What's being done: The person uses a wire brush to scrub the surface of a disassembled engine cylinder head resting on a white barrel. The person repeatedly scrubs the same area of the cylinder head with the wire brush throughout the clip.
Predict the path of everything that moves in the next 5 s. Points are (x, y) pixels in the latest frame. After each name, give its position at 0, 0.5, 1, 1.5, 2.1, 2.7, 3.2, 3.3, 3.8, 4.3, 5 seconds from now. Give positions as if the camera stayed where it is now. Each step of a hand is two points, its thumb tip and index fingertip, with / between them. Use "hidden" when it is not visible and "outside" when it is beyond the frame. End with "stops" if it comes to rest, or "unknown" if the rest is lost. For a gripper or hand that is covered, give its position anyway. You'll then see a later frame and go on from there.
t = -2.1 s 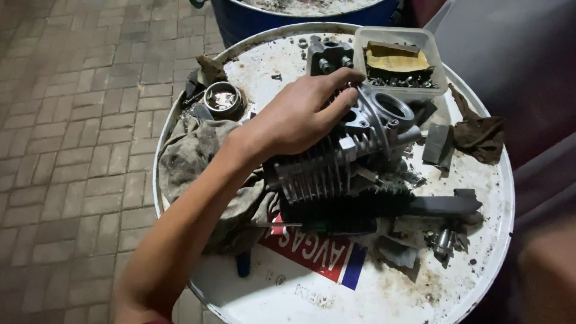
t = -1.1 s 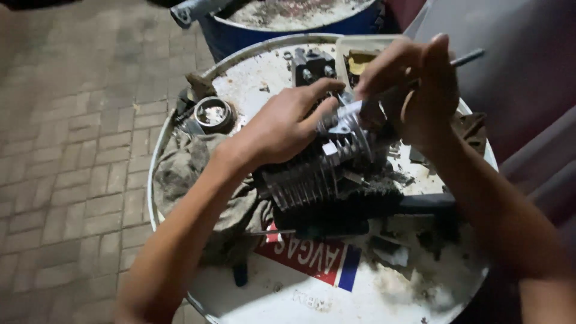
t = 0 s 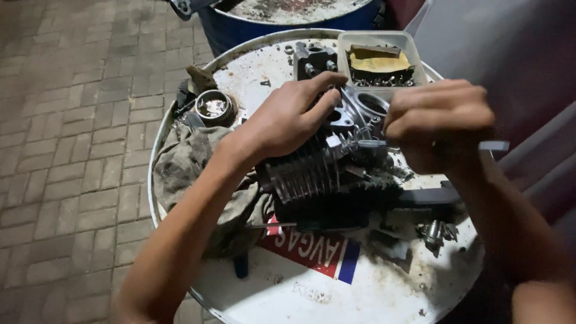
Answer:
small wire brush with thin grey handle: (425, 145) (420, 145) (415, 151) (421, 118) (402, 113) (410, 118) (420, 151) (415, 155) (427, 119) (416, 113) (419, 135)
right hand: (391, 117)/(393, 143) (376, 135)/(383, 141) (369, 152)/(388, 159) (410, 120)/(383, 113) (393, 103)/(381, 114) (392, 112)/(398, 143) (381, 128)/(383, 162) (387, 147)/(362, 154) (386, 108)/(379, 121) (379, 128)/(374, 127) (374, 112)/(384, 147)

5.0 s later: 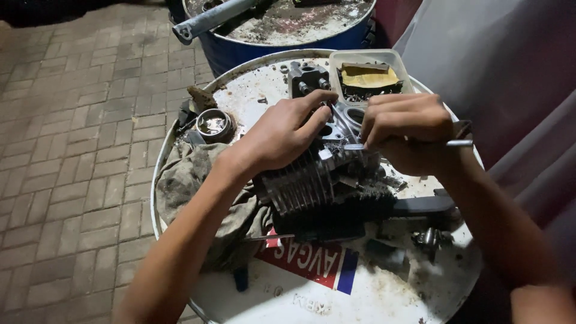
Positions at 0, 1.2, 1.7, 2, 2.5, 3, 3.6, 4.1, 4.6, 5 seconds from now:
small wire brush with thin grey handle: (403, 145) (398, 160) (370, 200) (408, 154) (390, 173) (397, 147) (390, 126) (389, 134) (407, 142) (390, 174)
right hand: (360, 125)/(373, 157) (369, 149)/(368, 166) (345, 199)/(346, 209) (381, 126)/(381, 159) (358, 159)/(352, 174) (360, 141)/(359, 156) (367, 113)/(361, 137) (365, 114)/(352, 111) (383, 143)/(372, 151) (354, 154)/(362, 164)

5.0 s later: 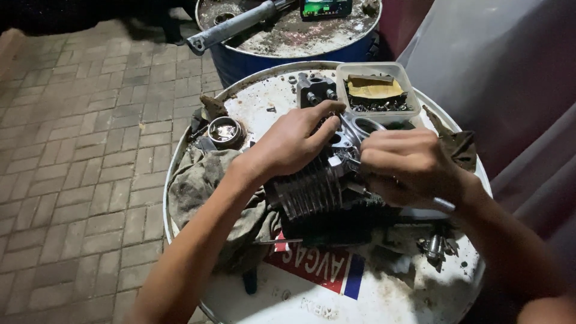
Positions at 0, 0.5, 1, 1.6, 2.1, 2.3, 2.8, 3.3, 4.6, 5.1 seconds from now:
small wire brush with thin grey handle: (398, 182) (410, 191) (389, 220) (394, 198) (406, 180) (406, 183) (430, 151) (444, 133) (402, 118) (401, 127)
right hand: (364, 162)/(370, 171) (382, 180)/(403, 186) (354, 207)/(358, 210) (357, 187)/(361, 203) (373, 171)/(361, 176) (372, 168)/(390, 178) (433, 154)/(390, 135) (429, 131)/(412, 137) (381, 102)/(376, 143) (380, 102)/(375, 144)

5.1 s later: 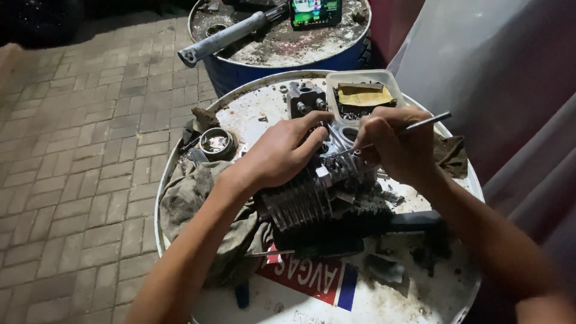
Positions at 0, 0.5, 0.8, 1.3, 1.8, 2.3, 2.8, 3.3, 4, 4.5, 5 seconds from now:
small wire brush with thin grey handle: (387, 136) (388, 147) (393, 152) (391, 139) (398, 132) (401, 156) (400, 157) (389, 150) (400, 158) (394, 154) (391, 153)
right hand: (364, 112)/(363, 152) (357, 131)/(374, 173) (360, 132)/(379, 169) (368, 119)/(373, 160) (390, 127)/(369, 109) (366, 136)/(371, 166) (363, 140)/(368, 171) (361, 128)/(363, 158) (359, 145)/(371, 176) (361, 133)/(369, 164) (357, 131)/(369, 163)

